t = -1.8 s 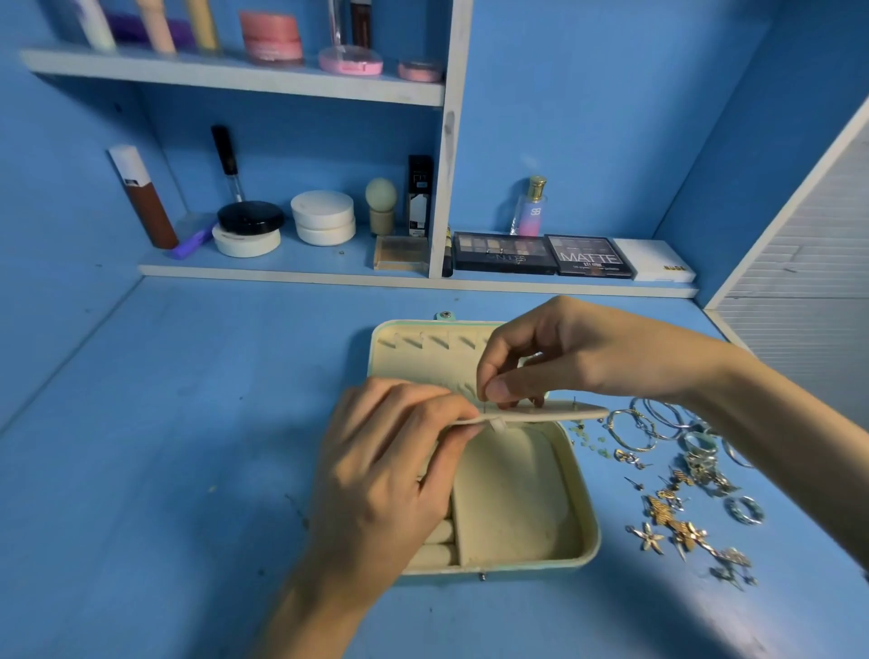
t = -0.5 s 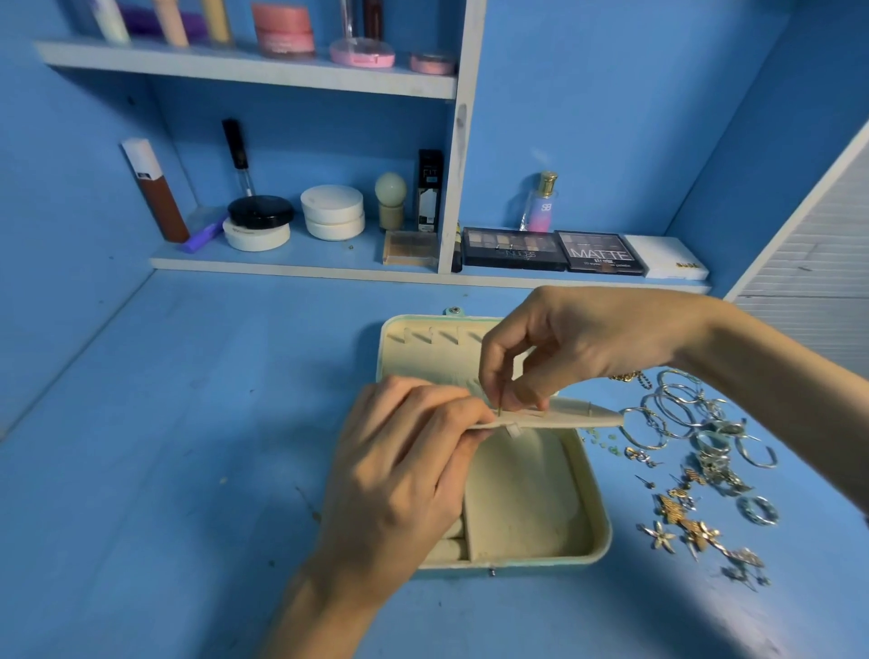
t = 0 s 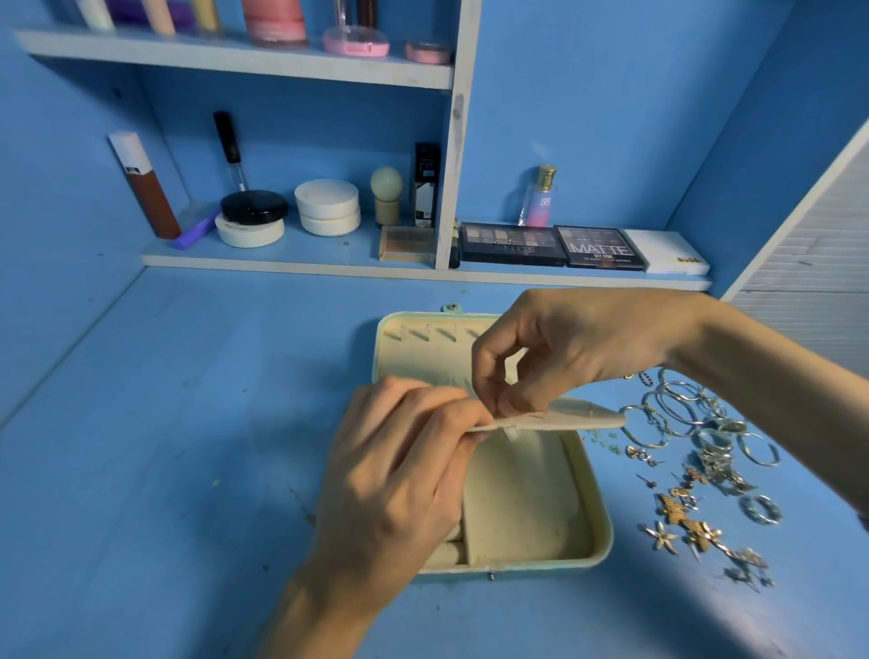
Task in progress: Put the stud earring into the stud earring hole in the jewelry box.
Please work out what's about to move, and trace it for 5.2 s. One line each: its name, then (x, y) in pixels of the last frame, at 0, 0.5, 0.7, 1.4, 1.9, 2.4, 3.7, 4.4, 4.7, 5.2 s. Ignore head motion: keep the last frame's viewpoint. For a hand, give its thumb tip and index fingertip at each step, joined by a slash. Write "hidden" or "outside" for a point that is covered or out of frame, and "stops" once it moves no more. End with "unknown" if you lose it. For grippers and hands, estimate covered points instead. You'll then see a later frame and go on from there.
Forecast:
cream perforated earring flap of the jewelry box: (513, 421) (512, 412) (506, 386) (485, 357) (480, 354) (477, 352) (466, 348) (447, 363) (446, 361) (456, 363)
silver triangular stud earring: (751, 558) (751, 558) (751, 558) (751, 558) (751, 558) (752, 568) (456, 377) (435, 332) stops
left hand: (481, 404)/(482, 411) (480, 398)/(481, 401) (483, 371)/(467, 372) (445, 317)/(435, 289) (429, 319)/(433, 287) (430, 318)/(429, 287) (406, 317)/(429, 275) (406, 321)/(424, 285) (413, 324)/(424, 288) (429, 319)/(421, 293)
right hand: (501, 415)/(500, 421) (499, 400)/(492, 401) (509, 332)/(501, 330) (592, 383)/(577, 388) (692, 501)/(684, 505) (718, 513)/(698, 516) (468, 375)/(453, 376) (444, 331)/(449, 337) (452, 321)/(464, 335) (472, 344)/(463, 343)

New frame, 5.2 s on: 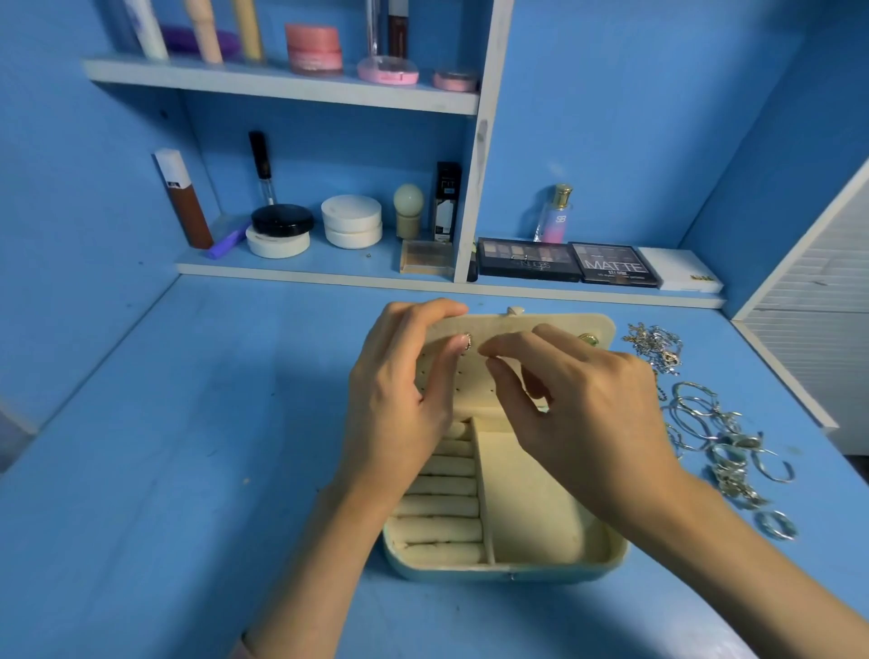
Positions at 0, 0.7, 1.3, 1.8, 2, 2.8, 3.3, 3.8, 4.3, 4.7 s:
cream perforated earring flap of the jewelry box: (478, 372) (504, 365) (503, 364) (502, 363) (502, 363) (502, 363) (503, 367) (521, 406) (523, 418) (523, 421)
left hand: (454, 330)/(446, 305) (447, 332)/(444, 309) (447, 331)/(443, 310) (447, 332)/(443, 308) (447, 331)/(443, 310) (446, 331)/(443, 310) (445, 337)/(442, 315) (459, 400)/(447, 390) (454, 411)/(451, 405) (453, 407)/(453, 407)
right hand: (496, 354)/(487, 354) (637, 403)/(632, 410) (626, 437)/(613, 433) (606, 446)/(609, 445) (612, 437)/(608, 443) (605, 400)/(594, 404) (609, 394)/(604, 401) (506, 348)/(504, 348) (484, 401)/(474, 409) (476, 404)/(472, 413)

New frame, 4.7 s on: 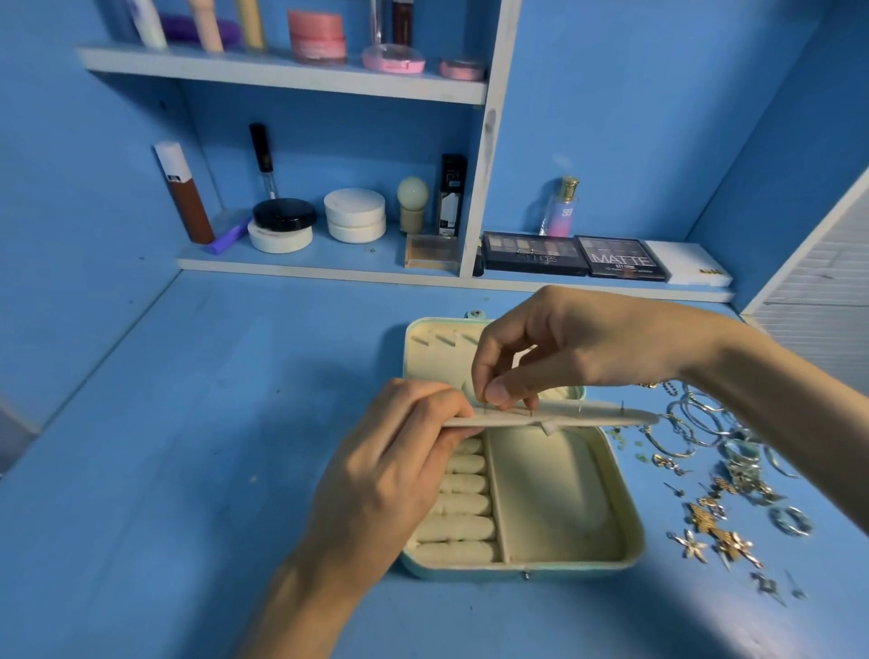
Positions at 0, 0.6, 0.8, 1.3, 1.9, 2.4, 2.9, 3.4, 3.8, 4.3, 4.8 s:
cream perforated earring flap of the jewelry box: (539, 417) (541, 414) (540, 413) (542, 416) (542, 416) (517, 375) (518, 361) (516, 357) stops
gold star-shaped stud earring: (740, 546) (740, 546) (740, 546) (740, 546) (740, 546) (740, 546) (740, 546) (740, 546) (740, 549) (731, 516) (541, 427)
left hand: (467, 404)/(467, 404) (465, 402)/(464, 401) (469, 400)/(463, 401) (466, 401)/(462, 402) (461, 404)/(461, 404) (470, 349)/(449, 339) (458, 321)/(447, 295) (426, 319)/(446, 290) (427, 320)/(450, 290) (426, 320)/(448, 290) (420, 319)/(437, 288)
right hand: (489, 401)/(486, 409) (485, 406)/(480, 410) (485, 409)/(478, 414) (491, 405)/(483, 409) (491, 411)/(493, 419) (525, 298)/(515, 294) (591, 386)/(577, 384) (685, 483)/(666, 489) (726, 522)/(714, 522) (725, 508)/(726, 509) (552, 420)/(525, 423)

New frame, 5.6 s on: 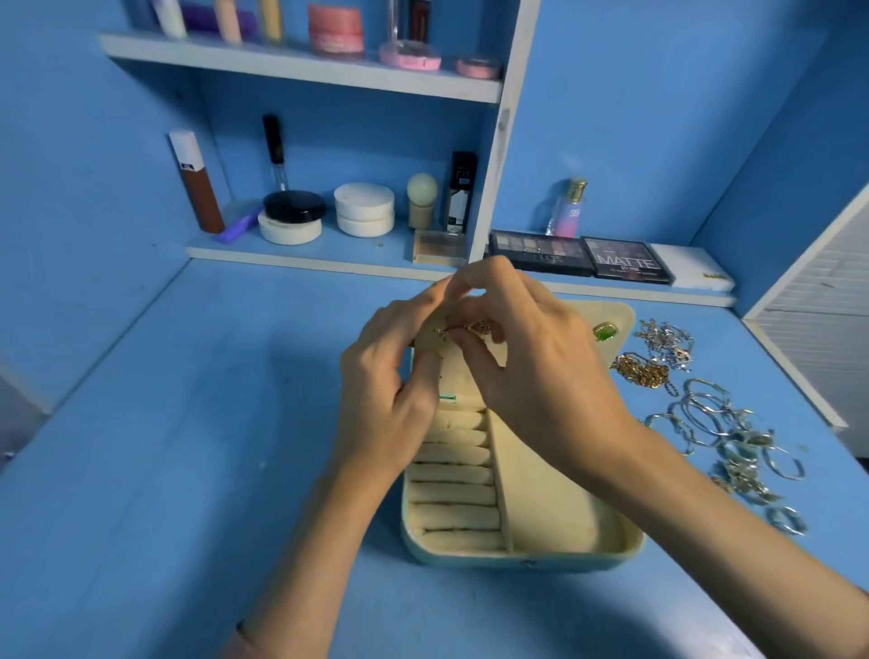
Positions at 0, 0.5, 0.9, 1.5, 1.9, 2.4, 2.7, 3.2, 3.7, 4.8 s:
cream perforated earring flap of the jewelry box: (464, 372) (462, 371) (517, 356) (523, 351) stops
gold star-shaped stud earring: (443, 330) (449, 316) (456, 316) stops
left hand: (425, 348)/(454, 274) (440, 320)/(451, 274) (445, 316)/(444, 288) stops
right hand: (456, 331)/(451, 296) (469, 307)/(462, 288) (554, 343)/(535, 345) (645, 410)/(631, 412) (623, 437)/(618, 442) (639, 422)/(628, 424) (629, 426)/(631, 428) (628, 428)/(620, 427) (635, 430)/(630, 434) (640, 409)/(610, 417)

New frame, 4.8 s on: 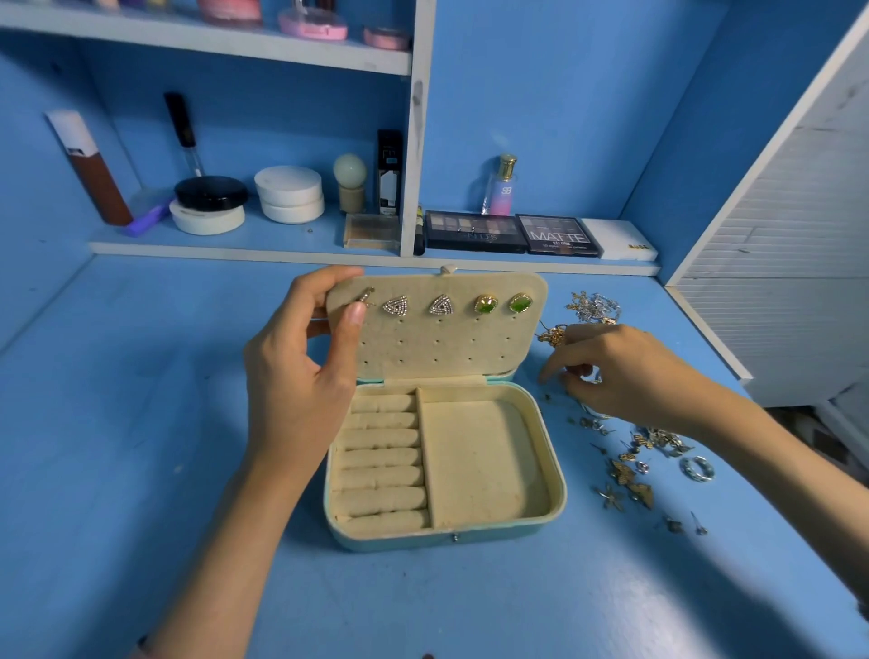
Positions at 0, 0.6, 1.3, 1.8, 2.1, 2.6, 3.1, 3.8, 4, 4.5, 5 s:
right hand: (567, 378)/(539, 388) (570, 381)/(545, 391) (553, 391)/(541, 393) (543, 392)/(542, 397) (558, 394)/(557, 398) (567, 395)/(553, 400) (570, 415)/(570, 417) (576, 401)/(569, 402) (573, 411)/(559, 408) (569, 416)/(573, 415) (571, 409)/(570, 414)

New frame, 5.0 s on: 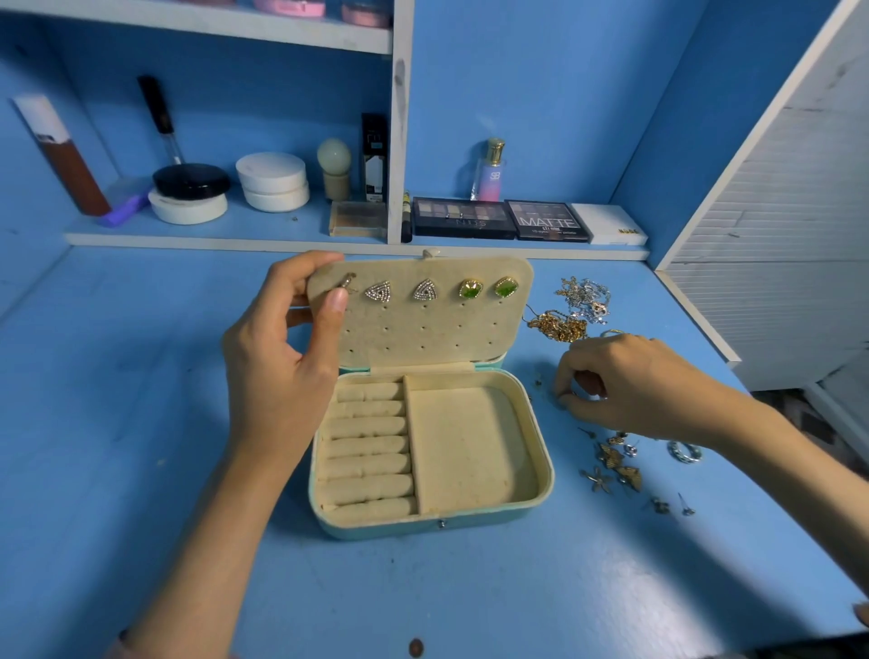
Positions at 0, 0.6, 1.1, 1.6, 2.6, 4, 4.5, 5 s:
cream perforated earring flap of the jewelry box: (424, 312) (422, 313) (423, 313) (422, 313) (422, 312) (422, 314) (433, 348) (440, 362)
left hand: (339, 287)/(334, 257) (337, 286)/(335, 255) (339, 288)/(334, 256) (339, 288)/(337, 256) (339, 287)/(336, 256) (336, 288)/(335, 255) (329, 350)/(329, 334) (328, 362)/(326, 351)
right hand: (560, 394)/(559, 399) (571, 386)/(564, 389) (570, 408)/(570, 411) (572, 400)/(573, 399) (576, 400)/(583, 402) (553, 401)/(547, 404) (470, 276)/(469, 280) (352, 345)/(344, 352)

